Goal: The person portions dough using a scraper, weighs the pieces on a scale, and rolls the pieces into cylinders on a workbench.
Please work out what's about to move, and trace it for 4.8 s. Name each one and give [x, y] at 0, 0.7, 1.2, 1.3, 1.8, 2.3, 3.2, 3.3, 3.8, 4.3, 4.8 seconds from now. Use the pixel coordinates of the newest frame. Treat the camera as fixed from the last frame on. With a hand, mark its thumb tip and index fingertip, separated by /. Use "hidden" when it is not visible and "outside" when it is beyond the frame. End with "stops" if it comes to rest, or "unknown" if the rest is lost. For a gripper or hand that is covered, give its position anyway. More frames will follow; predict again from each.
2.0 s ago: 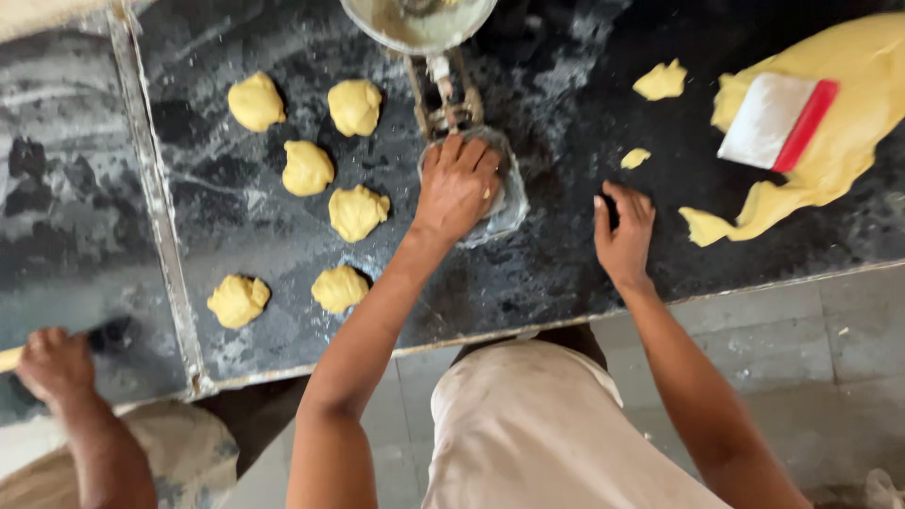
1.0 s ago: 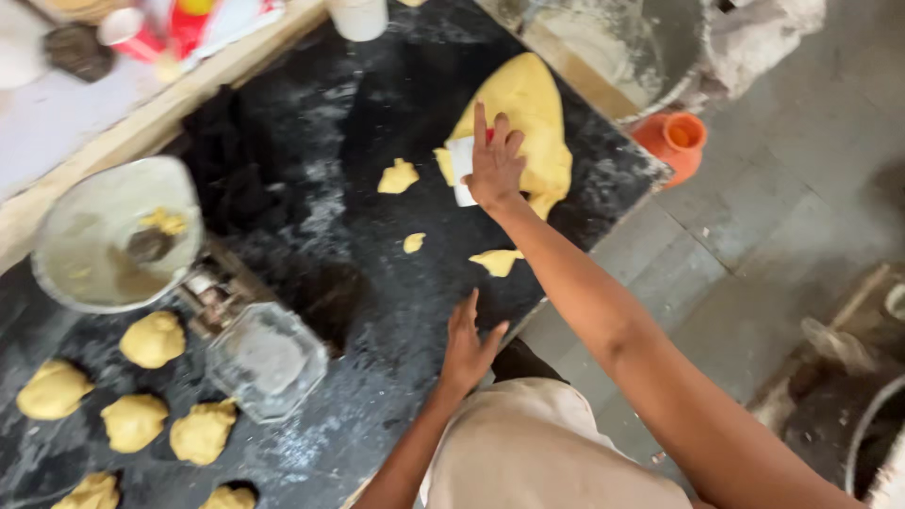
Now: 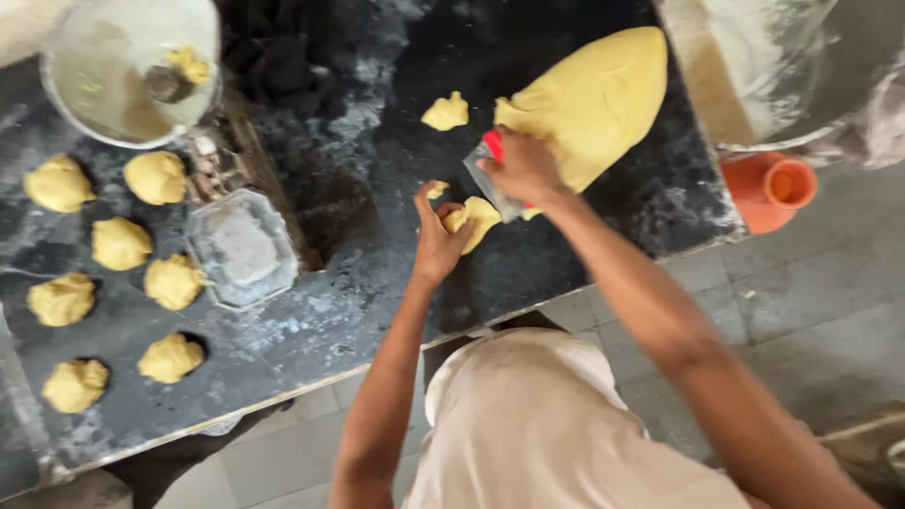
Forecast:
metal dough scraper with red handle: [498, 177] [474, 163] [409, 206] [409, 206] [409, 206] [409, 206] [475, 142] [476, 136] [493, 147] stops
yellow dough portion: [471, 222] [423, 228] [369, 239] [369, 251] [215, 253] [237, 239] [237, 239] [237, 239] [237, 239] [237, 239] [251, 244]
small bit of yellow dough: [437, 189] [437, 189] [437, 189] [437, 189] [437, 189] [437, 189] [437, 189] [437, 189] [361, 179] [252, 165] hidden
torn piece of yellow dough: hidden hidden hidden hidden [303, 422] [476, 213] hidden hidden hidden hidden hidden
left hand: [470, 230]/[434, 185] [422, 251]/[403, 214] [355, 258]/[328, 219] [335, 276]/[315, 232] [193, 292]/[160, 219] [105, 292]/[128, 275] [408, 269]/[394, 243] [421, 264]/[406, 232] [399, 273]/[389, 249] [269, 325]/[251, 314] [238, 267]/[219, 234]
right hand: [475, 160]/[494, 140] [456, 188]/[467, 152] [351, 261]/[346, 233] [348, 268]/[343, 247] [312, 421]/[312, 412] [463, 203]/[490, 168] [476, 162]/[484, 113] [483, 161]/[489, 111] [429, 211]/[423, 190] [228, 176]/[219, 163] [380, 209]/[385, 210]

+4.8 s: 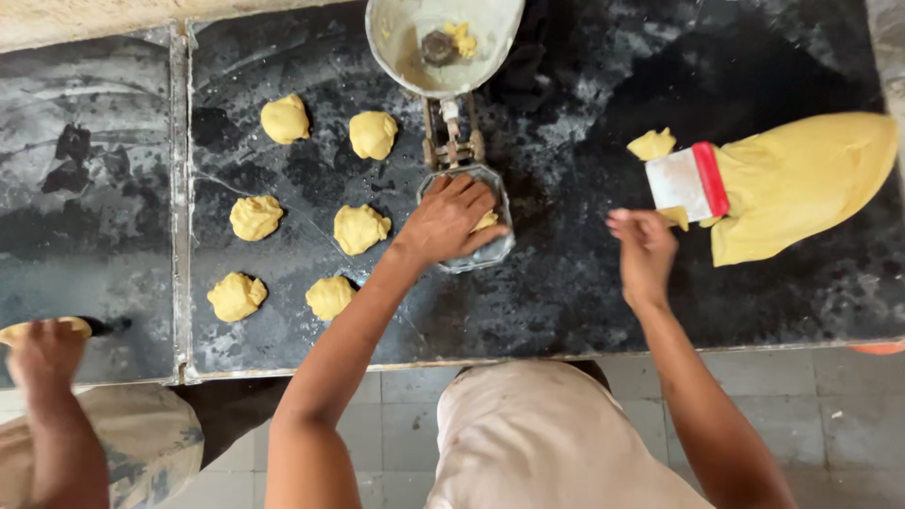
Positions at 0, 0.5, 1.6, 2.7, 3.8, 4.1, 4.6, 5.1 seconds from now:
metal dough scraper with red handle: [687, 184] [687, 184] [834, 186] [715, 135] [790, 158] stops
yellow dough portion: [474, 216] [296, 180] [304, 172] stops
yellow dough portion: hidden hidden hidden [647, 173] [491, 192] [461, 180] stops
ragged scrap of yellow dough: [652, 144] [652, 144] [661, 116] hidden hidden hidden hidden hidden
torn piece of yellow dough: hidden hidden hidden hidden [758, 427] [623, 264] [488, 202] [488, 202]
left hand: [505, 229]/[490, 198] [285, 163]/[287, 177] [713, 100]/[706, 102] [673, 166]/[686, 125] [545, 205]/[536, 146] [394, 171]/[340, 134] [376, 215]/[373, 199] [452, 245]/[405, 217]
right hand: [620, 207]/[620, 209] [698, 251]/[696, 253] [900, 161]/outside [759, 115]/[784, 102] [887, 393]/[858, 385] [683, 269]/[675, 229] [531, 191]/[530, 174] [642, 234]/[654, 223]

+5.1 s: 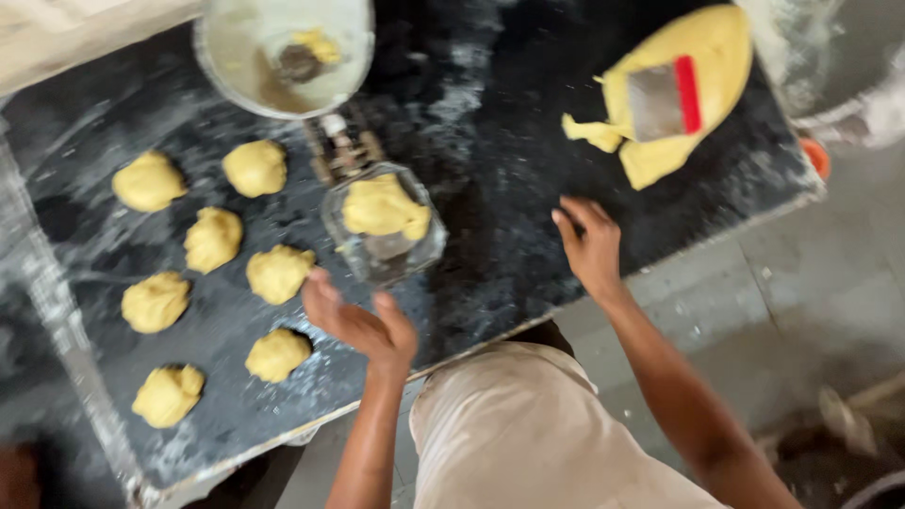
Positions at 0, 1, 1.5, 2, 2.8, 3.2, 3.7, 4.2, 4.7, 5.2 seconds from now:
metal dough scraper with red handle: [663, 99] [663, 99] [663, 99] [663, 99] [663, 99] [663, 99] [663, 99] [664, 91] [713, 101] [612, 105]
yellow dough portion: [382, 206] [382, 206] [382, 206] [382, 206] [382, 206] [395, 205] [86, 203] [91, 227] stops
small bit of yellow dough: hidden [550, 240] [507, 385] [490, 322] [470, 245] [533, 174] stops
left hand: [385, 283]/[331, 271] [556, 239]/[561, 223] [304, 289]/[297, 279] [306, 281]/[324, 277] [395, 297]/[382, 244] [400, 229]/[394, 193] [94, 218]/[50, 203] [394, 264]/[387, 251] [662, 173]/[622, 124] [604, 163]/[606, 153]
right hand: [558, 213]/[565, 200] [571, 247]/[560, 221] [459, 394]/[441, 379] [498, 202]/[485, 197] [464, 244]/[452, 237] [514, 223]/[517, 203] [568, 236]/[566, 224] [644, 124]/[675, 97] [751, 78]/[774, 67] [653, 86]/[661, 69]

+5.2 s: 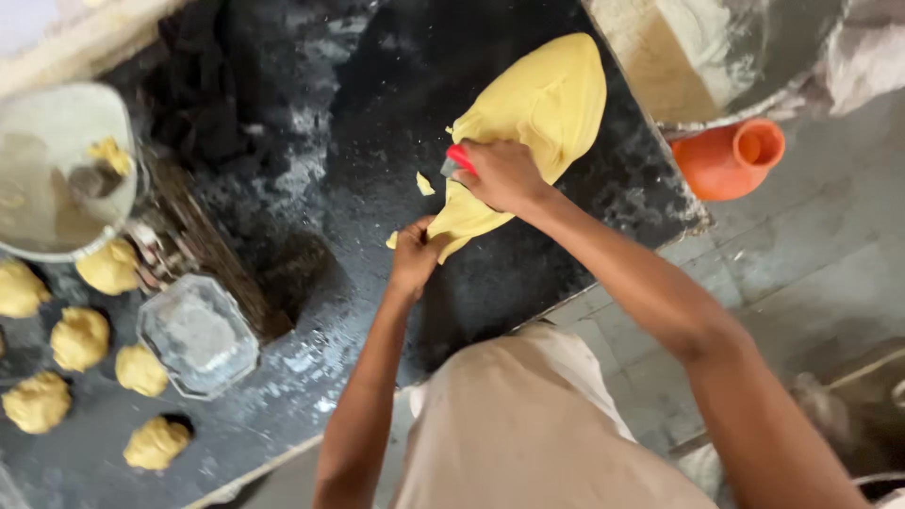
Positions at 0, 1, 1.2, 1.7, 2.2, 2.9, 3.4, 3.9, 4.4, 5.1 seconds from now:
metal dough scraper with red handle: [461, 161] [516, 160] [467, 210] [518, 145] stops
yellow dough portion: [452, 229] [460, 237] [459, 239] [410, 257] [195, 332] [195, 332] [195, 332] [195, 332] [189, 314] [71, 469]
small bit of yellow dough: [424, 184] [424, 184] [424, 184] [424, 184] [424, 184] [424, 184] [405, 196] [185, 301] hidden hidden
left hand: [449, 233]/[451, 221] [478, 271]/[429, 207] [469, 273]/[440, 207] [401, 296]/[388, 256] outside [89, 397]/[118, 365] [84, 423]/[82, 398] [56, 449]/[39, 424] [176, 391]/[140, 362] [35, 476]/outside
right hand: [459, 169]/[467, 147] [478, 184]/[497, 162] [450, 201]/[467, 180] [407, 236]/[405, 214] [348, 305]/[347, 284] [387, 221]/[393, 201] [378, 222]/[373, 203] [132, 331]/[129, 317] [185, 325]/[182, 308] [446, 269]/[448, 257]

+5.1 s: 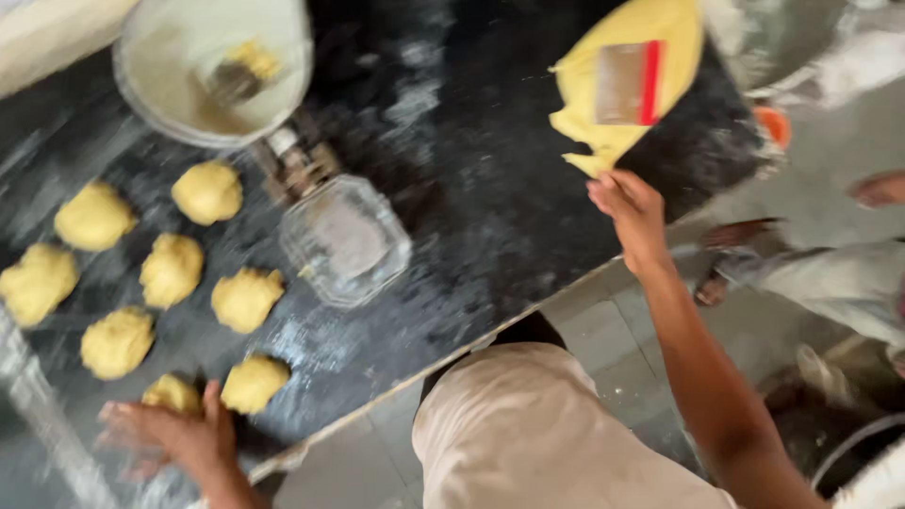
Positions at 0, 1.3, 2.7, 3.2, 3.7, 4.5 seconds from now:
metal dough scraper with red handle: [628, 83] [607, 85] [619, 73] stops
yellow dough portion: hidden [593, 119] [337, 246] [337, 246] [350, 258] [325, 247]
small bit of yellow dough: hidden hidden [460, 230] [506, 163] [515, 167] [515, 167]
left hand: [186, 376]/[82, 413] [596, 156]/[547, 108] [465, 345]/[412, 264] [507, 378]/[476, 311] [436, 303]/[402, 239] [363, 288]/[321, 218]
right hand: [611, 177]/[603, 172] [627, 52]/[647, 29] [469, 240]/[453, 231] [476, 201]/[480, 168] [365, 269]/[345, 234] [511, 264]/[511, 243]

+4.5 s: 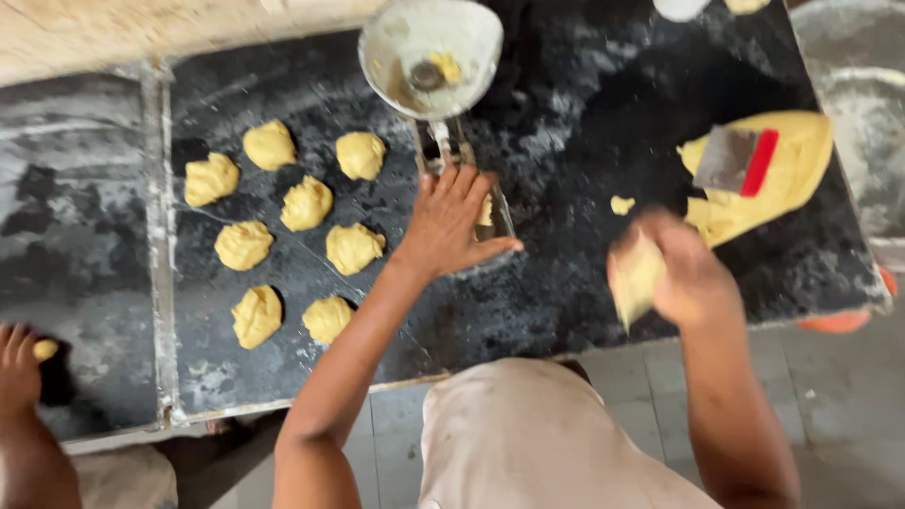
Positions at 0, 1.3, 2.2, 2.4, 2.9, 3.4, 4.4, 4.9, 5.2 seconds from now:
metal dough scraper with red handle: [735, 160] [735, 160] [735, 160] [735, 160] [735, 160] [735, 160] [735, 160] [776, 180] [866, 170]
yellow dough portion: [474, 209] [462, 206] [462, 206] [462, 206] [472, 195] [475, 213] [338, 169] stops
small bit of yellow dough: [621, 205] [621, 205] [618, 204] [630, 198] [630, 198] [630, 198] [630, 198] [637, 209] [666, 205]
left hand: [505, 243]/[495, 179] [485, 237]/[451, 199] [463, 255]/[421, 246] [424, 253]/[392, 241] [489, 222]/[477, 171] [498, 229]/[489, 192] [442, 226]/[432, 217] [727, 247]/[689, 189] [739, 217]/[735, 187]
right hand: [645, 250]/[643, 239] [640, 238]/[651, 221] [663, 197]/[691, 139] [603, 144]/[639, 91] [608, 174]/[599, 165] [608, 253]/[609, 244] [712, 189]/[746, 171] [800, 175]/[815, 164] [882, 155]/[901, 145]

